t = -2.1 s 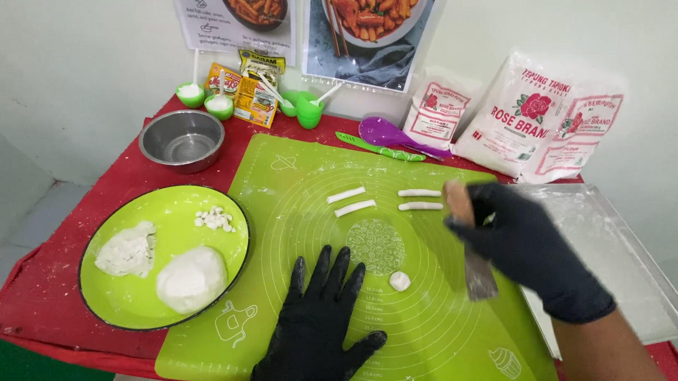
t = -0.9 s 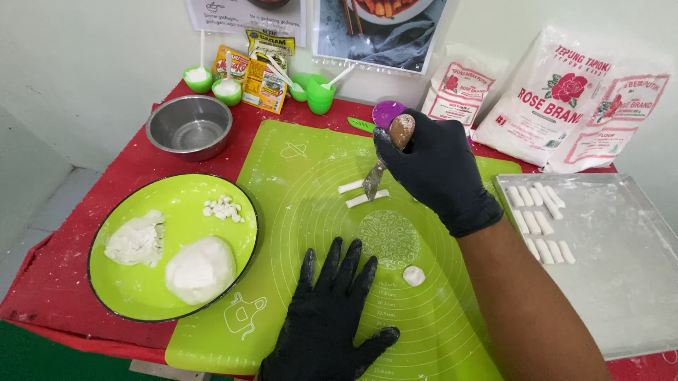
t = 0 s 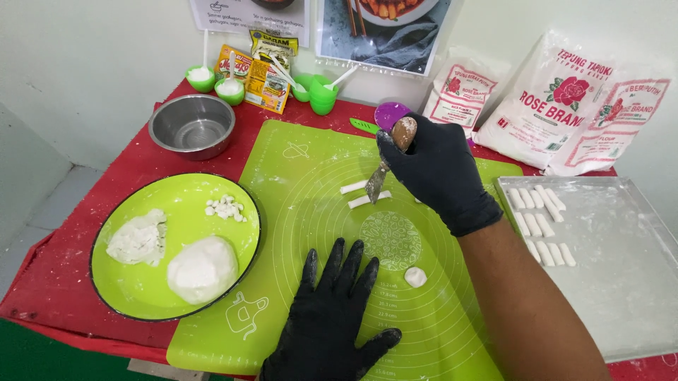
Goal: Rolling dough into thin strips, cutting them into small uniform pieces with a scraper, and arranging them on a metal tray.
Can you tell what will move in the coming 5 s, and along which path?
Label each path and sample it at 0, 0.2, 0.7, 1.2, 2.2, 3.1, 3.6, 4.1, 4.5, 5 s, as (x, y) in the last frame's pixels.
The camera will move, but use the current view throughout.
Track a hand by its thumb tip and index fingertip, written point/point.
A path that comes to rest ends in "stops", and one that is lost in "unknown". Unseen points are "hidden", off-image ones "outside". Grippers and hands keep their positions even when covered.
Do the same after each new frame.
metal scraper with wooden handle: (388, 162) (387, 162) (380, 165) (381, 164) (384, 151) (377, 150) (377, 150) (372, 151) (361, 144) (363, 144)
right hand: (385, 137)/(402, 153) (384, 138)/(402, 153) (367, 145)/(394, 163) (369, 142)/(389, 162) (380, 128)/(393, 143) (369, 130)/(388, 146) (370, 130)/(390, 145) (362, 130)/(379, 147) (349, 120)/(375, 137) (351, 121)/(373, 138)

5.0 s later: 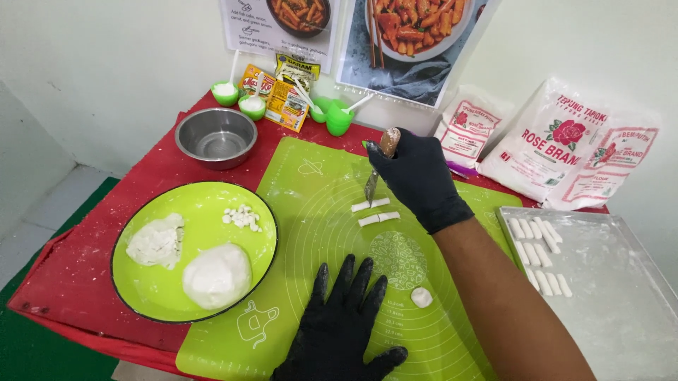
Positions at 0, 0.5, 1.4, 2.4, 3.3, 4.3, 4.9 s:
metal scraper with wooden handle: (379, 167) (392, 156) (518, 188) (446, 191) (415, 197) (417, 191) (421, 195)
left hand: (404, 352)/(385, 278) (404, 352)/(385, 277) (401, 352)/(389, 279) (403, 352)/(389, 280) (404, 352)/(387, 280) (405, 353)/(386, 281) (382, 302)/(356, 247)
right hand: (370, 145)/(389, 163) (387, 135)/(400, 149) (528, 163)/(530, 182) (464, 162)/(455, 186) (419, 173)/(427, 191) (432, 165)/(421, 186) (436, 173)/(431, 176)

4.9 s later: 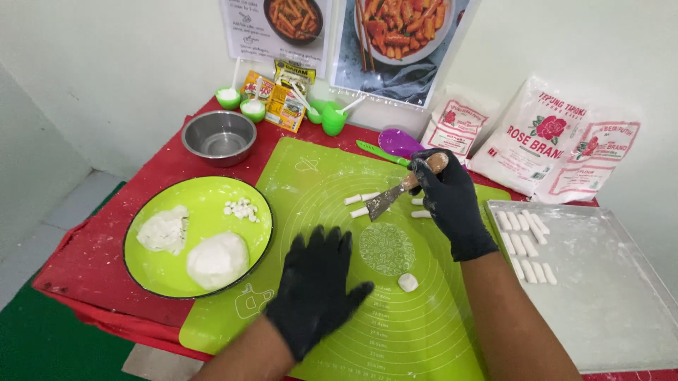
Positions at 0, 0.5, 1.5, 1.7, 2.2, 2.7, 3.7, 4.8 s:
metal scraper with wooden handle: (406, 185) (410, 194) (403, 190) (403, 191) (396, 197) (428, 193) (601, 293) (580, 243)
short white dough piece: (359, 213) (359, 213) (359, 213) (359, 213) (359, 215) (391, 193) (578, 258) (562, 218)
left hand: (371, 286)/(348, 235) (367, 263)/(350, 215) (366, 262)/(348, 216) (365, 262)/(348, 216) (365, 263)/(347, 216) (363, 264)/(348, 213) (356, 267)/(349, 218) (357, 268)/(349, 219)
right hand: (418, 164)/(415, 168) (418, 197)/(417, 180) (417, 190)/(410, 178) (416, 193)/(407, 182) (405, 199)/(399, 186) (446, 198)/(442, 188) (604, 319)/(589, 267) (586, 257)/(564, 219)

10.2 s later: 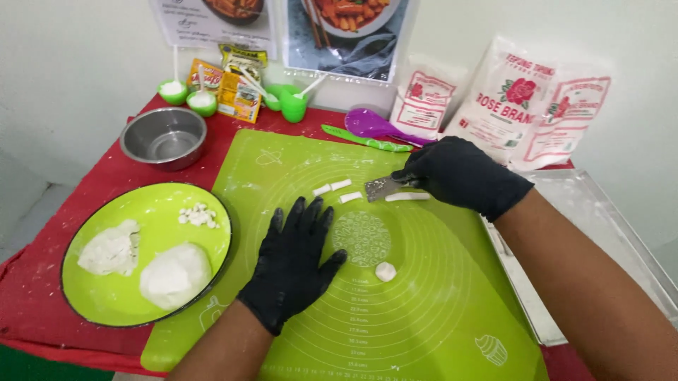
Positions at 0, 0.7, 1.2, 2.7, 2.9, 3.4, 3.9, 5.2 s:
metal scraper with wooden handle: (408, 180) (399, 176) (396, 178) (394, 183) (390, 181) (382, 186) (408, 182) (568, 227)
short white dough piece: (351, 197) (351, 197) (351, 197) (351, 197) (351, 197) (350, 196) (378, 178) (543, 201)
left hand: (342, 254)/(330, 211) (343, 238)/(337, 202) (343, 236)/(338, 201) (343, 236)/(337, 200) (343, 236)/(337, 201) (343, 236)/(337, 201) (342, 243)/(336, 197) (338, 247)/(334, 205)
right hand: (413, 183)/(403, 178) (403, 178)/(401, 173) (401, 183)/(391, 179) (400, 189)/(391, 184) (392, 187)/(383, 182) (383, 194)/(377, 184) (417, 196)/(407, 177) (576, 241)/(550, 201)

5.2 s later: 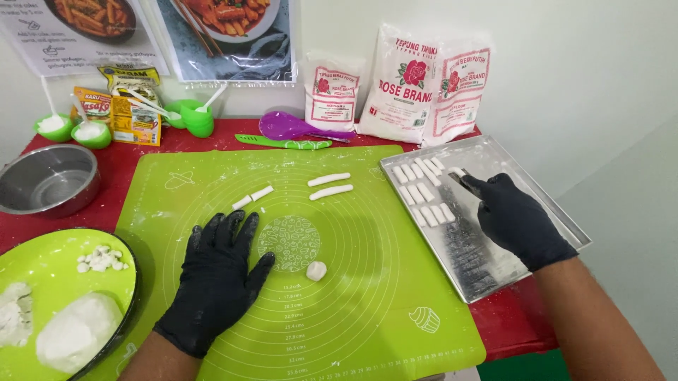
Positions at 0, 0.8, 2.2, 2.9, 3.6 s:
metal scraper with wooden handle: (478, 192) (468, 210) (462, 174) (466, 179) (470, 183)
short white dough piece: (458, 171) (447, 190) (444, 160) stops
right hand: (486, 202)/(459, 171) (481, 228)/(453, 191) (466, 187)/(450, 156) (472, 194)/(451, 163) (476, 195)/(452, 168)

